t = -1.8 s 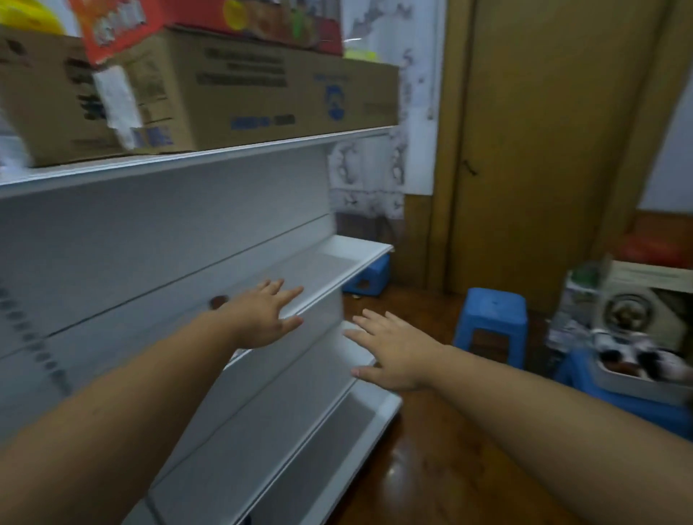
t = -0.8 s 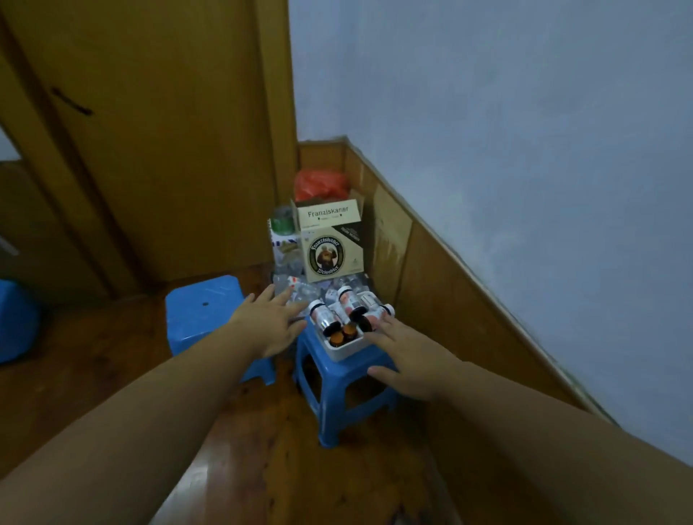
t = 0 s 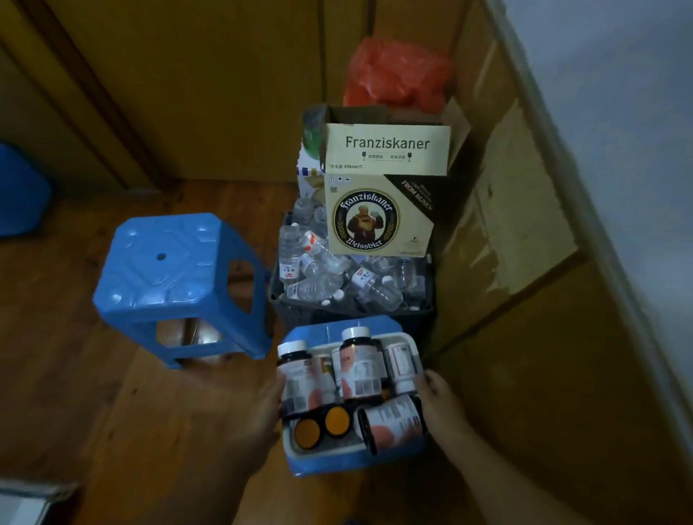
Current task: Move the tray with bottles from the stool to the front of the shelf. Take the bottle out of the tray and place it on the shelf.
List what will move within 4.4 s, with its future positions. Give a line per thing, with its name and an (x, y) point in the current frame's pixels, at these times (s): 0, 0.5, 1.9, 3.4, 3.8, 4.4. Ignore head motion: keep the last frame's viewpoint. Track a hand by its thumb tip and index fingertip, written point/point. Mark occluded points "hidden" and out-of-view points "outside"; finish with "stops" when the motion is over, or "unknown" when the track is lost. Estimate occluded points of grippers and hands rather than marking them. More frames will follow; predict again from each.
white plastic tray: (352, 406) (343, 417) hidden hidden hidden hidden
dark bottle with pink label and white cap: (360, 366) (360, 366) (360, 366) (360, 366) outside hidden
left hand: (287, 370)/(296, 374) (275, 393)/(284, 406) unknown
right hand: (413, 372)/(418, 367) (393, 364)/(395, 360) unknown

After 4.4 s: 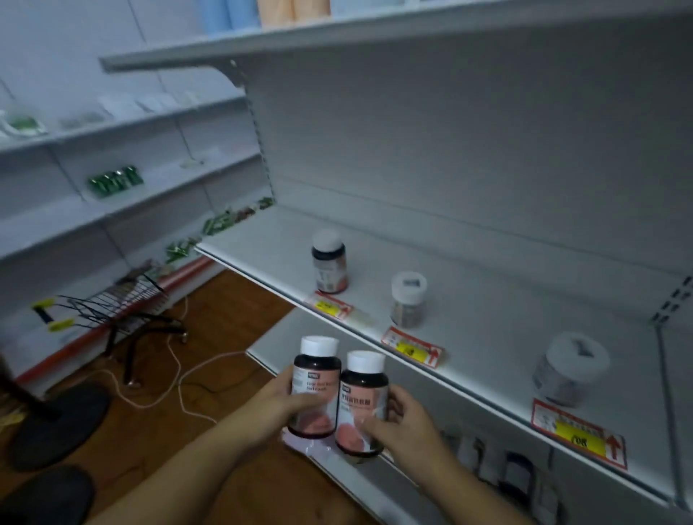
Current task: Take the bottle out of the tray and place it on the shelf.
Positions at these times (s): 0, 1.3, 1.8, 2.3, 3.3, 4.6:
dark bottle with pink label and white cap: (315, 388) (344, 230) stops
dark bottle with pink label and white cap: (363, 404) (356, 271) stops
dark bottle with pink label and white cap: outside outside outside (514, 512) (507, 511) (379, 231)
purple bottle with orange cap: outside outside outside outside (461, 460) (315, 278)
left hand: (332, 403)/(330, 371) (344, 222)/(356, 230) unknown
right hand: (356, 428)/(362, 398) (333, 273)/(364, 255) (319, 389)/(324, 382) outside/(528, 518) (518, 518)/(534, 483) (368, 234)/(380, 218)

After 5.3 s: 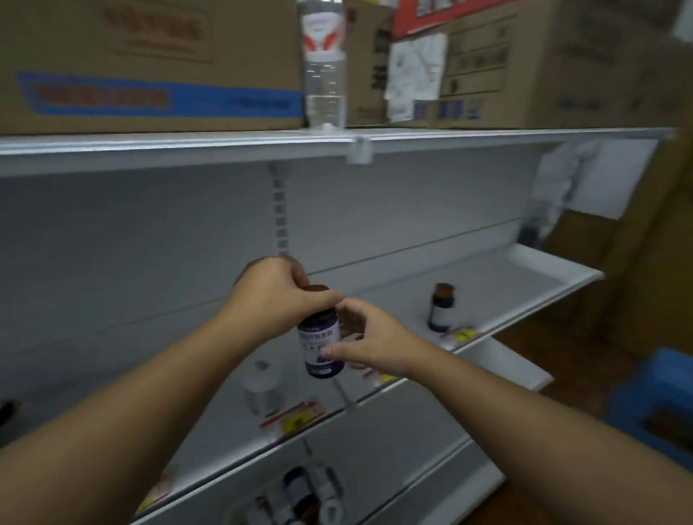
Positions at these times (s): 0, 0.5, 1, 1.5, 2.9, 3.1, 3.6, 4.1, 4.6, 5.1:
purple bottle with orange cap: (319, 333) (501, 293) (464, 304) (469, 298) stops
purple bottle with orange cap: outside outside outside outside outside outside (318, 491) (439, 329) (427, 253) (426, 284)
purple bottle with orange cap: (300, 490) (300, 490) (300, 490) (300, 490) (303, 489) (303, 490) (355, 469) (495, 322) (517, 251) (460, 272)
left hand: (344, 293)/(310, 296) (474, 293)/(454, 263) (460, 309)/(439, 280) (398, 321)/(383, 278) outside outside (316, 479)/(312, 454) (440, 307)/(437, 285) (431, 235)/(424, 223) (431, 278)/(427, 268)
right hand: (321, 351)/(321, 312) (501, 303)/(499, 287) (466, 313)/(464, 296) (440, 383)/(417, 347) (313, 513)/(294, 474) (309, 516)/(294, 478) (348, 462)/(353, 469) (506, 291)/(478, 323) (526, 232)/(504, 251) (449, 260)/(444, 273)

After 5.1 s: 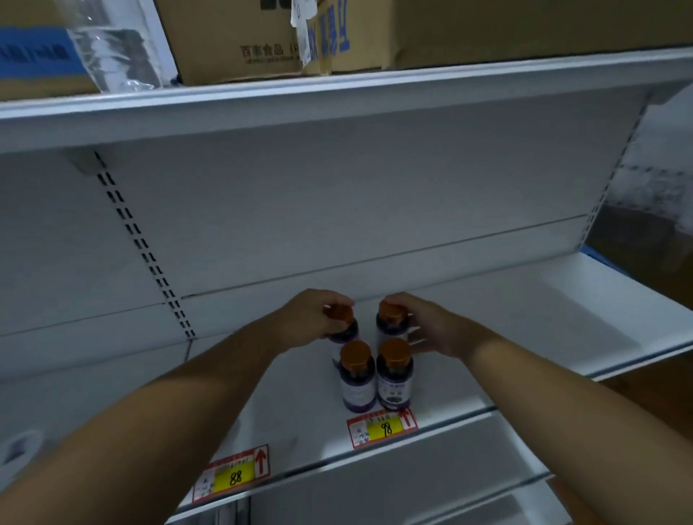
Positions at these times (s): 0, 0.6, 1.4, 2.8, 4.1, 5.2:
purple bottle with orange cap: (342, 330) (354, 337) stops
small white bottle with orange label: hidden hidden hidden outside outside (179, 385)
small white bottle with orange label: outside outside outside outside outside (226, 425)
left hand: (343, 327)/(351, 305) (362, 323)/(351, 290) outside outside/(188, 516) outside (175, 358)/(192, 377)
right hand: (383, 299)/(380, 314) (385, 292)/(397, 283) outside/(32, 481) outside/(214, 509) outside (229, 384)/(248, 401)

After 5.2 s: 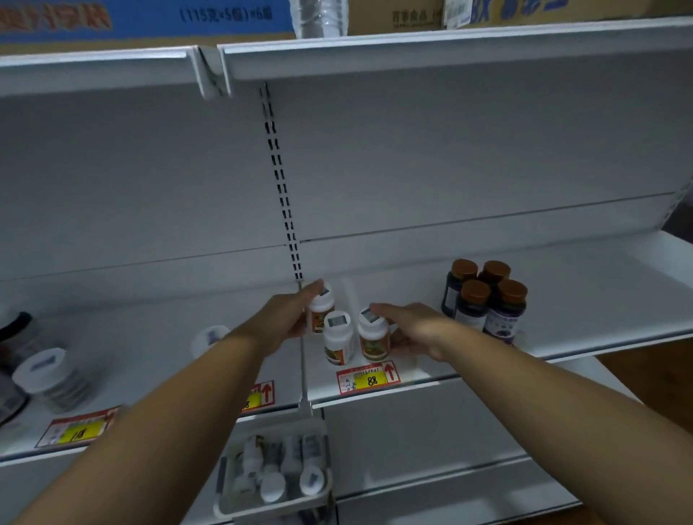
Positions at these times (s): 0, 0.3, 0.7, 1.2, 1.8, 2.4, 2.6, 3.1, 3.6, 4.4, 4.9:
small white bottle with orange label: (321, 306) (335, 308) stops
white bottle with plain cap: (273, 486) (273, 486) (273, 486) (273, 486) (273, 486) (264, 479) (233, 493) (85, 456) (69, 367) (76, 380) (76, 380)
white bottle with sticker on cap: (312, 480) (312, 480) (312, 480) (312, 480) (306, 479) (300, 467) (278, 490) (189, 433) (204, 365) (199, 321) (196, 308)
left hand: (321, 282)/(323, 303) (337, 296)/(334, 322) (320, 276)/(308, 256) (196, 502)/(219, 446) (273, 487)/(269, 466) (273, 480)/(260, 460) (237, 492)/(232, 478) (81, 433)/(86, 408) (75, 361)/(73, 332) (165, 359)/(152, 311) (147, 326)/(195, 325)
right hand: (368, 306)/(375, 325) (367, 306)/(377, 340) (345, 310)/(350, 277) (256, 516)/(244, 466) (301, 483)/(301, 457) (289, 473)/(297, 456) (265, 483)/(271, 474) (167, 412)/(168, 398) (179, 343)/(169, 323) (158, 273)/(207, 287) (176, 279)/(159, 268)

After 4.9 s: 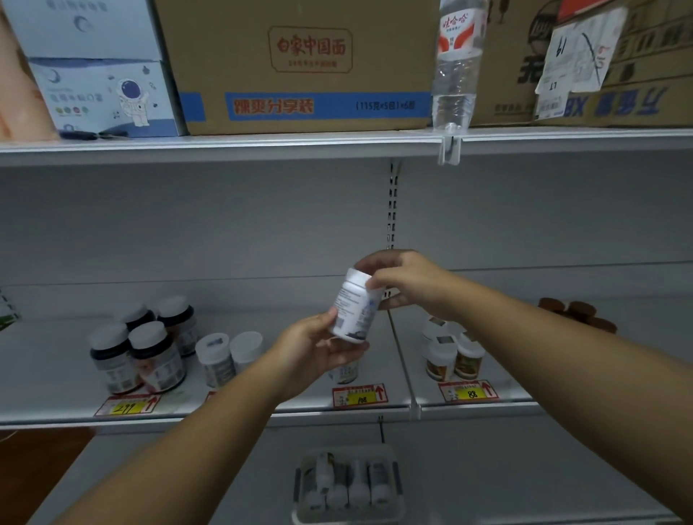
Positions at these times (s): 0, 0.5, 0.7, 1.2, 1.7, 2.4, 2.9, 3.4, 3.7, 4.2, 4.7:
small white bottle with orange label: (324, 472) (324, 472) (324, 472) (324, 472) (324, 472) (328, 473) (342, 492) (406, 383) (442, 293) (477, 295) (470, 323)
white bottle with sticker on cap: (356, 306) (371, 312) (372, 355) (372, 349) (372, 349) (372, 349) (372, 349) (372, 349) (372, 349) (372, 349) hidden
white bottle with grey printed label: (379, 483) (379, 483) (379, 483) (379, 483) (379, 483) (376, 485) (390, 499) (463, 406) (526, 342) (547, 294) (570, 293)
left hand: (340, 311)/(361, 317) (330, 300)/(333, 298) (320, 300)/(308, 277) (327, 383)/(320, 380) (313, 490)/(313, 442) (321, 486)/(327, 451) (348, 506)/(345, 480) (401, 349)/(417, 370) (443, 272)/(447, 283) (481, 281)/(483, 287) (477, 316)/(471, 321)
right hand: (364, 279)/(353, 270) (368, 292)/(374, 284) (362, 349)/(370, 335) (368, 434)/(353, 397) (385, 524)/(365, 479) (379, 494)/(369, 462) (384, 512)/(378, 469) (475, 392)/(444, 391) (549, 324)/(514, 327) (560, 265)/(542, 283) (583, 265)/(558, 278)

